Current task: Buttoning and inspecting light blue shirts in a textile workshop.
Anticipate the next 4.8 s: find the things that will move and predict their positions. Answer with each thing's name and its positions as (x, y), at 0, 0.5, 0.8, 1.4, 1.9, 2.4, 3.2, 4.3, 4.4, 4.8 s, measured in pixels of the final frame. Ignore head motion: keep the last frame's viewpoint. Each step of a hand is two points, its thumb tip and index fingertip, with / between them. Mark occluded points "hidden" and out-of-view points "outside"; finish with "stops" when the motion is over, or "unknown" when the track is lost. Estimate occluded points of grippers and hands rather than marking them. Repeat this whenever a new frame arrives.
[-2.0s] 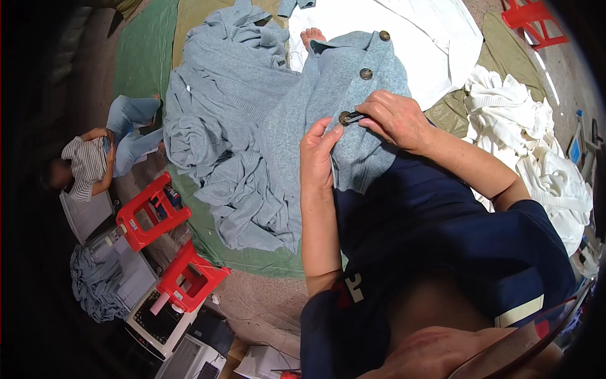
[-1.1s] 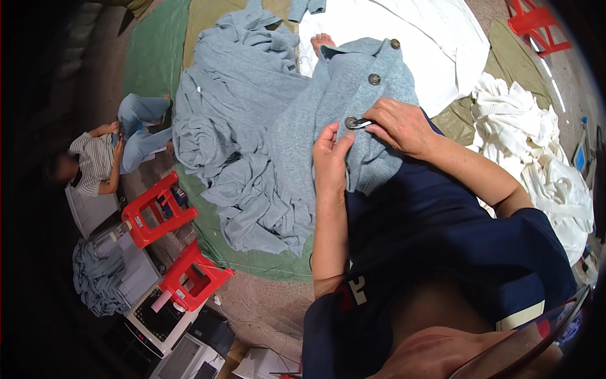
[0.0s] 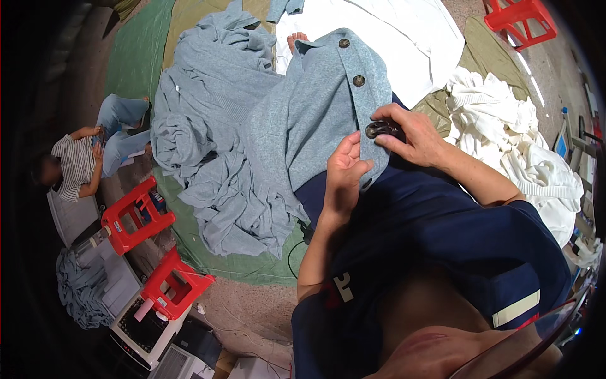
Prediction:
light blue buttoned cardigan: (327, 109) (327, 111) (326, 110) (328, 111) (343, 115) (344, 116) (362, 126) (319, 156) (310, 162) (323, 132)
small black thread snips: (386, 129) (386, 102) (376, 143) (380, 148) (388, 82) (367, 47) (520, 85) (315, 123) (314, 121) (369, 88)
left hand: (371, 160)/(368, 127) (363, 162)/(358, 149) (360, 156)/(354, 144) (365, 160)/(362, 149) (386, 160)/(383, 153) (282, 127)/(262, 112) (236, 145)/(233, 148) (260, 193)/(250, 183) (243, 201)/(234, 193) (250, 199)/(245, 181)
right hand: (381, 140)/(377, 115) (378, 109)/(381, 95) (379, 147)/(380, 132) (381, 151)/(383, 140) (384, 85)/(382, 77) (360, 58)/(362, 43) (498, 90)/(484, 77) (304, 154)/(295, 151) (304, 149)/(296, 146) (363, 107)/(359, 102)

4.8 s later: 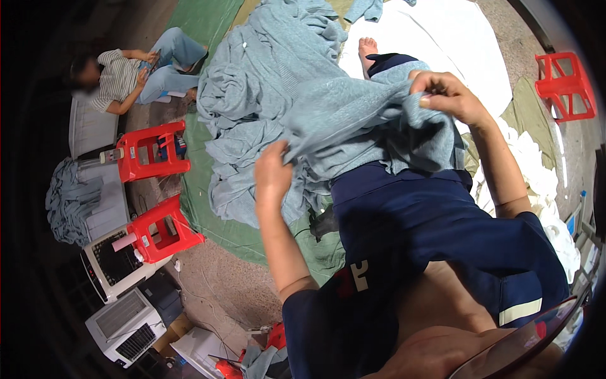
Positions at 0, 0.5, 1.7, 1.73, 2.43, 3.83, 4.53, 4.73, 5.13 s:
light blue buttoned cardigan: (379, 118) (390, 114) (359, 113) (358, 115) (397, 112) (389, 109) (384, 102) (380, 101) (378, 118)
small black thread snips: (431, 93) (434, 90) (456, 64) (456, 69) (398, 197) (392, 188) (398, 145) (391, 133) (427, 150)
left hand: (285, 160)/(288, 142) (356, 117)/(355, 117) (266, 155)/(271, 132) (240, 172)/(249, 141) (366, 166)/(365, 159) (368, 181)/(362, 166) (371, 151)/(364, 150) (358, 137)/(357, 132) (327, 183)/(323, 180)
right hand: (422, 105)/(418, 102) (419, 104)/(418, 102) (432, 72)/(429, 67) (433, 76)/(430, 68) (395, 176)/(387, 168) (380, 177)/(376, 169) (384, 153)/(389, 143) (389, 140)/(389, 130) (426, 157)/(423, 145)

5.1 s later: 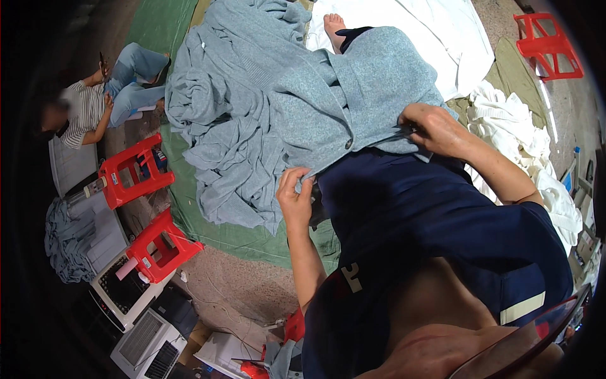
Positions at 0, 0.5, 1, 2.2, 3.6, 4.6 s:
light blue buttoned cardigan: (355, 99) (347, 100) (348, 95) (349, 101) (332, 89) (343, 82)
small black thread snips: (413, 128) (452, 69) (385, 184) (395, 132) (376, 166) (368, 130)
left hand: (311, 177)/(306, 174) (306, 173)/(300, 174) (338, 156)/(336, 145) (296, 174)/(294, 166) (344, 134)/(344, 125) (349, 151)/(342, 145)
right hand: (413, 135)/(408, 123) (429, 71)/(425, 61) (374, 165)/(361, 166) (399, 134)/(389, 125) (361, 148)/(357, 145) (355, 145)/(356, 132)

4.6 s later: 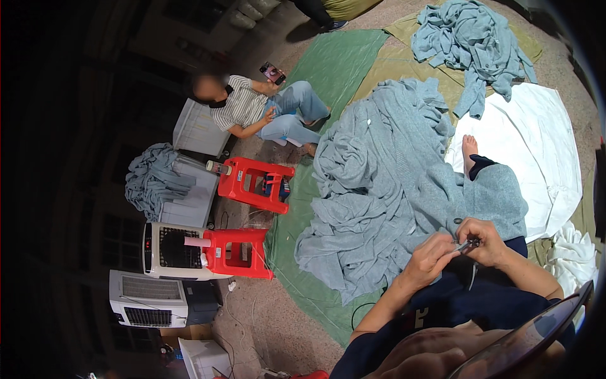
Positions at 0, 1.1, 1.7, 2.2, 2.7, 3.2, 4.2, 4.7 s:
light blue buttoned cardigan: (469, 204) (470, 206) (467, 212) (474, 204) (461, 203) (465, 201) (473, 218) (466, 217)
small black thread snips: (472, 244) (477, 235) (498, 233) (484, 271) (477, 255) (472, 240) hidden hidden
left hand: (454, 254)/(453, 248) (432, 250)/(436, 242) (427, 264)/(427, 257) (465, 241)/(467, 235) (460, 250)/(458, 238) (454, 246)/(448, 236) (449, 288)/(455, 277) (406, 245)/(409, 246)
right hand: (459, 252)/(464, 243) (482, 239)/(474, 230) (501, 239)/(497, 227) (475, 255)/(475, 252) (466, 253)/(468, 245) (457, 246)/(465, 236) (479, 280)/(475, 275) (487, 172)/(498, 182)

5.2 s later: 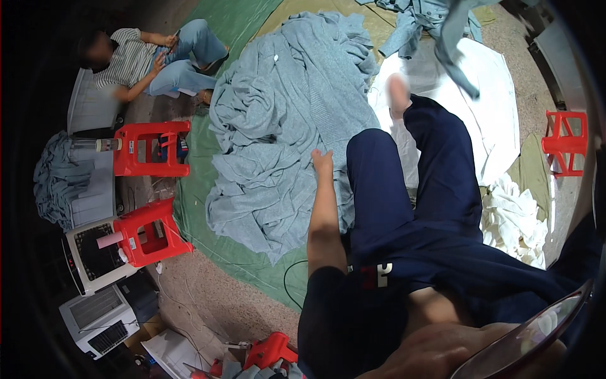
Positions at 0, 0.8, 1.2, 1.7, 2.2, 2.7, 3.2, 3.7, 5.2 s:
light blue buttoned cardigan: (331, 104) (378, 120) (407, 155) (464, 170) (517, 338) (432, 198) (429, 183) (422, 194) (406, 198)
small black thread snips: hidden (404, 103) (472, 212) (576, 246) (522, 238) (473, 230) (492, 189) hidden (435, 118)
left hand: (338, 143)/(323, 140) (424, 205)/(413, 200) (397, 207)/(403, 205) (352, 58)/(363, 51) (142, 210)/(131, 144) (295, 176)/(283, 157) (459, 198)/(465, 189) (391, 187)/(387, 153) (372, 198)/(371, 192)
right hand: outside (384, 118)/(392, 88) (463, 229)/(446, 226) (564, 249)/(562, 230) unknown

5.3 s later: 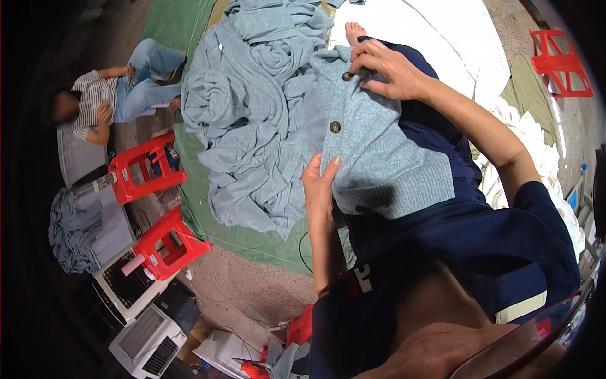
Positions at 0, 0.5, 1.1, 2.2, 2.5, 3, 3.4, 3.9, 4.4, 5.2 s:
light blue buttoned cardigan: (369, 147) (369, 146) (359, 136) (365, 143) (373, 163) (359, 146) (364, 136) (381, 153) (374, 154) (378, 160)
small black thread snips: (365, 72) (359, 112) (348, 171) (357, 149) (355, 140) (353, 152) (382, 172) (375, 100) (374, 126) (391, 131)
left hand: (338, 158)/(336, 151) (350, 184)/(335, 161) (343, 181)/(340, 170) (349, 171)/(344, 162) (351, 174)/(343, 159) (351, 181)/(349, 168) (373, 224)/(375, 214) (365, 145)/(357, 136) (331, 111)/(331, 113) (353, 114)/(343, 93)
right hand: (368, 83)/(357, 69) (375, 116)/(358, 106) (359, 176)/(356, 163) (358, 165)/(353, 147) (351, 159)/(342, 145) (361, 159)/(350, 142) (382, 186)/(374, 172) (371, 101)/(368, 93) (373, 131)/(368, 114) (386, 133)/(380, 130)

